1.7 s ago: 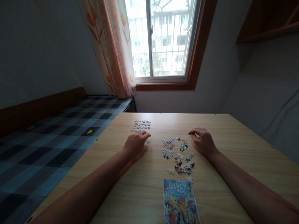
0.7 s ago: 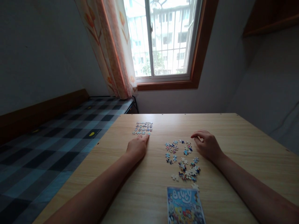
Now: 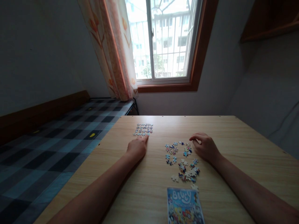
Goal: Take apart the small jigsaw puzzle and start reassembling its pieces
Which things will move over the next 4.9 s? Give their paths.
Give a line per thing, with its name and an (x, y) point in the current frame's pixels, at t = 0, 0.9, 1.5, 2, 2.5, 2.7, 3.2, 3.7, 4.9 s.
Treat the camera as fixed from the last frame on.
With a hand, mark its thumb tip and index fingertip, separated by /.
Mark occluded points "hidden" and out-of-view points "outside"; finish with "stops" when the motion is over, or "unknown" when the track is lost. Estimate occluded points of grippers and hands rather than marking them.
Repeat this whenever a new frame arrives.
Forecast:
jigsaw piece with a cream back: (175, 179) (175, 179) (175, 179) (175, 179) (175, 179) (175, 179) (175, 179) (174, 177) (166, 175)
left hand: (145, 141)/(148, 137) (156, 146)/(152, 137) (156, 147)/(152, 137) (156, 146)/(152, 138) (156, 146)/(152, 137) (156, 146)/(152, 137) (156, 146)/(152, 136) (156, 147)/(155, 145) (166, 171)/(167, 172)
right hand: (194, 140)/(190, 142) (194, 140)/(190, 142) (194, 140)/(190, 143) (194, 140)/(190, 143) (195, 140)/(190, 142) (194, 140)/(190, 142) (187, 145)/(182, 145) (181, 179)/(176, 180) (193, 140)/(189, 139)

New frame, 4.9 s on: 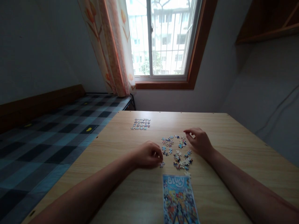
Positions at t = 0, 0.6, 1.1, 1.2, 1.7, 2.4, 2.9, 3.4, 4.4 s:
jigsaw piece with a cream back: (162, 164) (154, 145) (151, 139) (150, 138) (149, 130) stops
left hand: (162, 161)/(162, 162) (152, 146)/(153, 148) (147, 139)/(150, 140) (147, 140)/(150, 140) (150, 138)/(149, 133) (149, 135)/(148, 131) (149, 135)/(148, 132) (149, 136)/(148, 134) (154, 137)/(153, 136)

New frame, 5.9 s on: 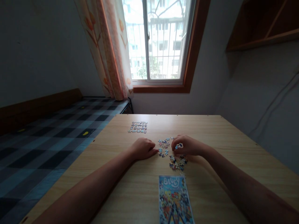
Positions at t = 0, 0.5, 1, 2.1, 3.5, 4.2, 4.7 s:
small multicolored jigsaw piece: hidden hidden hidden (174, 152) (163, 145) hidden hidden
left hand: (157, 151)/(149, 152) (157, 150)/(150, 152) (157, 150)/(150, 152) (157, 150)/(150, 152) (162, 150)/(161, 148) (140, 135)/(139, 139) (141, 136)/(140, 137)
right hand: (174, 153)/(174, 152) (177, 152)/(173, 152) (178, 148)/(174, 150) (177, 154)/(172, 154) (163, 147)/(163, 147) (176, 142)/(173, 143) (174, 153)/(172, 154)

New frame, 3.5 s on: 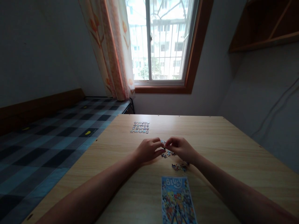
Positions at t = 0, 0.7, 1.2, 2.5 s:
left hand: (165, 151)/(163, 149) (142, 135)/(141, 139) (143, 137)/(142, 137) (145, 135)/(145, 137)
right hand: (165, 147)/(166, 148) (179, 142)/(175, 143) (176, 154)/(175, 155) (184, 134)/(182, 133)

